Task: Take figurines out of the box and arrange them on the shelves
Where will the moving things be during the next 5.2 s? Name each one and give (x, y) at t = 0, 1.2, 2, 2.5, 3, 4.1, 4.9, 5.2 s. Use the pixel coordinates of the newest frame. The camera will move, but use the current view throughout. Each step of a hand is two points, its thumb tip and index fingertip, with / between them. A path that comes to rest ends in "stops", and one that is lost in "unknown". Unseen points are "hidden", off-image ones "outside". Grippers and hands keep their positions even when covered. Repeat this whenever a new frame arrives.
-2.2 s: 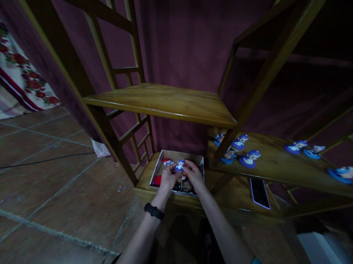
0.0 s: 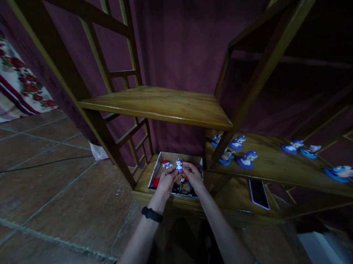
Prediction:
purple and white figurine: (179, 166) (177, 164) (176, 165) (177, 164) (178, 165) (182, 167) (180, 183) (180, 204)
left hand: (180, 171)/(179, 166) (179, 171)/(177, 164) (176, 168)/(177, 166) (180, 169)/(180, 163) (182, 172)/(177, 164) (186, 176)/(181, 168) (184, 192)/(181, 184) (185, 217)/(182, 205)
right hand: (184, 168)/(182, 164) (184, 168)/(181, 163) (186, 166)/(182, 162) (185, 167)/(181, 162) (183, 168)/(181, 163) (183, 170)/(182, 165) (187, 189)/(184, 181) (189, 212)/(186, 200)

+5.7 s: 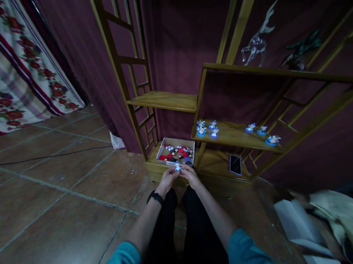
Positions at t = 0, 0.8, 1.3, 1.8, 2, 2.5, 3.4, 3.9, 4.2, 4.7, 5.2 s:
right hand: (182, 169)/(181, 166) (182, 170)/(181, 168) (182, 170)/(181, 168) (184, 168)/(182, 168) (184, 168)/(182, 168) (185, 168)/(183, 168) (183, 171)/(182, 169) (181, 173)/(181, 171) stops

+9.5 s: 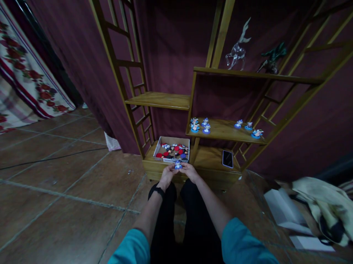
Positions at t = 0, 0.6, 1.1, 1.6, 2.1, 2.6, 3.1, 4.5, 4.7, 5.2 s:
left hand: (180, 170)/(179, 165) (179, 173)/(179, 164) (176, 176)/(178, 165) (175, 174)/(179, 164) (175, 176)/(180, 165) (178, 173)/(179, 166) (177, 169)/(178, 167) (176, 166)/(178, 167) stops

